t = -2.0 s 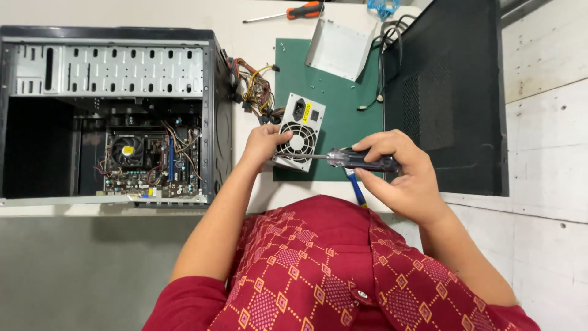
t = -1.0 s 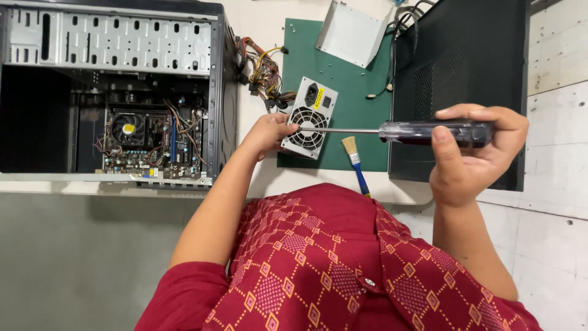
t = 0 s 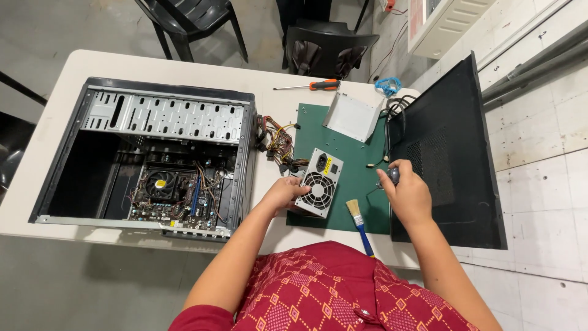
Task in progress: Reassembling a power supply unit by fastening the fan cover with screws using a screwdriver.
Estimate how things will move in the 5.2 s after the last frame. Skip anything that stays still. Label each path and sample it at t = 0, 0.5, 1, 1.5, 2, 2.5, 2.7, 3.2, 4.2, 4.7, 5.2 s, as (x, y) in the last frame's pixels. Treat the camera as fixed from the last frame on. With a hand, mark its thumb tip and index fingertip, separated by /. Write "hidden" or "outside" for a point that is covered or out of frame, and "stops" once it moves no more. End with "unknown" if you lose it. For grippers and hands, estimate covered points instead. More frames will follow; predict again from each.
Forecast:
screwdriver with clear and black handle: (386, 180) (397, 189) (370, 202) (371, 201) (367, 200) (362, 193) (355, 192) (351, 187) (345, 190) stops
left hand: (307, 188)/(302, 183) (308, 189)/(303, 183) (309, 185)/(303, 181) (310, 185)/(304, 181) (311, 186)/(305, 183) (312, 187)/(309, 180) (309, 186)/(305, 181) (308, 186)/(304, 181) (315, 188)/(314, 187) (321, 189)/(297, 193) (313, 187)/(289, 193)
right hand: (380, 174)/(394, 170) (410, 183)/(423, 181) (395, 193)/(405, 193) (399, 191)/(408, 192) (391, 194)/(401, 194) (377, 191)/(398, 183) (376, 199)/(378, 193) (362, 191)/(377, 165) (364, 196)/(370, 186) (357, 184)/(378, 160) (353, 187)/(380, 158)

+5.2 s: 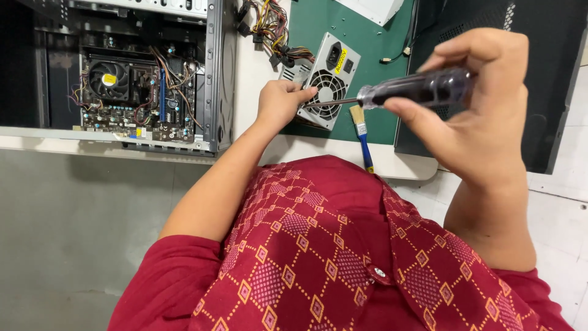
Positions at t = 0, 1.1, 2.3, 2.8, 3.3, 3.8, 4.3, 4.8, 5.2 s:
screwdriver with clear and black handle: (379, 96) (382, 96) (397, 126) (400, 127) (391, 132) (393, 123) (395, 121) (404, 119) (399, 123)
left hand: (316, 91)/(285, 100) (321, 92)/(296, 102) (323, 121)/(316, 92) (322, 122)/(314, 94) (323, 118)/(312, 97) (319, 114)/(309, 106) (318, 112)/(312, 111) (325, 115)/(313, 114) (327, 118)/(315, 110)
right hand: (388, 98)/(449, 49) (409, 92)/(429, 70) (435, 140)/(463, 120) (434, 135)/(464, 121) (411, 158)/(447, 151) (428, 130)/(437, 157) (440, 135)/(445, 152) (440, 121)/(472, 98) (434, 143)/(457, 130)

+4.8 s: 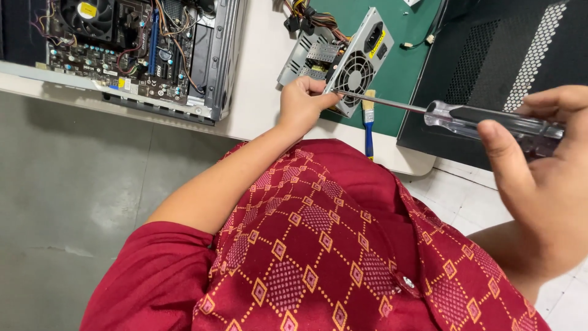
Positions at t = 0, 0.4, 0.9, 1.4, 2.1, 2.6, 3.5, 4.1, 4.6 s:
screwdriver with clear and black handle: (444, 115) (442, 119) (446, 115) (452, 104) (443, 109) (449, 116) (454, 124) (462, 129) (473, 120)
left hand: (340, 95)/(327, 91) (342, 99)/(329, 88) (341, 98)/(329, 89) (343, 100)/(330, 91) (342, 99)/(330, 93) (341, 97)/(327, 91) (344, 108)/(348, 79) stops
right hand: (487, 123)/(530, 103) (478, 147)/(510, 137) (482, 149)/(516, 114) (496, 117)/(522, 91) (488, 137)/(496, 111) (498, 134)/(491, 151) (494, 148)/(507, 117) (510, 179)/(502, 144) (514, 132)/(520, 109)

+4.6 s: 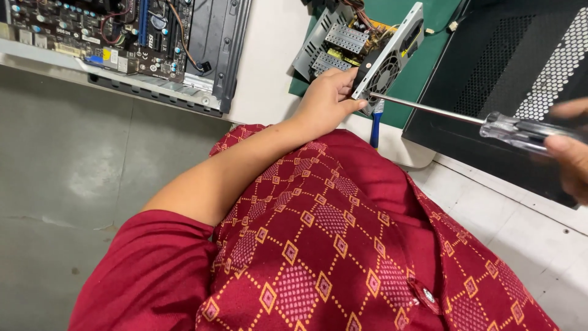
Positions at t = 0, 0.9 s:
screwdriver with clear and black handle: (497, 126) (493, 142)
right hand: (540, 145)/(549, 120) (511, 174)/(531, 126)

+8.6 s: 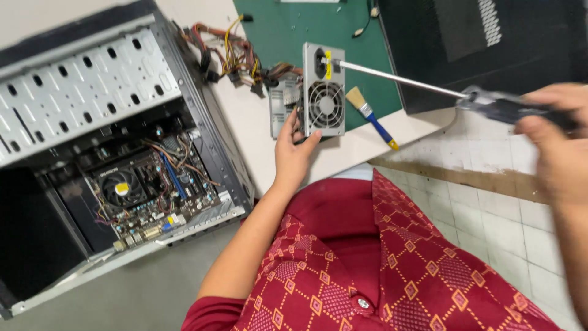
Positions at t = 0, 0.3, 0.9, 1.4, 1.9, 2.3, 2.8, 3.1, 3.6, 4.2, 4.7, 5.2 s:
grey power supply unit with fan grille: (317, 94) (321, 84) (322, 86) (318, 87) (325, 85) (317, 88) (316, 86) (316, 86) (316, 86) (316, 81) (315, 79) (315, 86)
screwdriver with clear and black handle: (469, 98) (396, 90) (388, 80) (394, 103) stops
small silver screw: hidden hidden hidden hidden hidden hidden (348, 69) (339, 79) (320, 105) (303, 119) (298, 119) hidden
left hand: (317, 132)/(293, 113) (318, 126)/(292, 109) (316, 124)/(298, 112) (313, 123)/(295, 108) (316, 110)/(304, 103) (309, 112)/(295, 105) (307, 105)/(297, 108) (304, 103)/(297, 108) (299, 106)/(298, 105) stops
right hand: (553, 109)/(559, 97) (411, 108)/(412, 104) (378, 94)/(384, 80) (338, 14)/(337, 7) (349, 9)/(343, 11) (345, 34)/(342, 31) (353, 71)/(347, 66) (346, 79)/(341, 74) (326, 103)/(319, 98) (308, 121)/(303, 118) (305, 119)/(299, 113) (330, 100)/(328, 92)

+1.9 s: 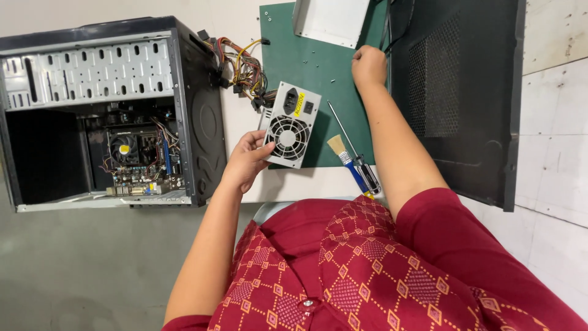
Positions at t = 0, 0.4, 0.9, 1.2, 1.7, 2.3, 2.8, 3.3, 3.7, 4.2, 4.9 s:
grey power supply unit with fan grille: (290, 125) (287, 124) (285, 123) (284, 123) (285, 123) (286, 118) (286, 116) (282, 123) (283, 124) (288, 123) (276, 127)
screwdriver with clear and black handle: (355, 154) (355, 154) (355, 154) (355, 154) (355, 154) (355, 154) (355, 154) (355, 154) (352, 163) (357, 135) (327, 159)
small silver screw: hidden hidden (310, 118) (304, 124) (271, 142) (256, 148) (253, 147) hidden hidden hidden hidden
left hand: (272, 144)/(268, 134) (270, 143)/(265, 133) (269, 137)/(265, 136) (267, 134)/(263, 136) (262, 135)/(268, 134) (262, 135)/(267, 133) (260, 133)/(266, 131) (259, 133)/(265, 132) (261, 136)/(265, 133) (267, 139)/(269, 136) (263, 138)/(242, 146)
right hand: (360, 60)/(354, 60) (330, 85)/(329, 81) (313, 122)/(312, 116) (308, 126)/(308, 120) (277, 142)/(274, 136) (260, 151)/(257, 147) (258, 148)/(256, 142) (281, 140)/(282, 133) (354, 201)/(373, 190) (378, 165)/(391, 156) (381, 175)/(396, 159)

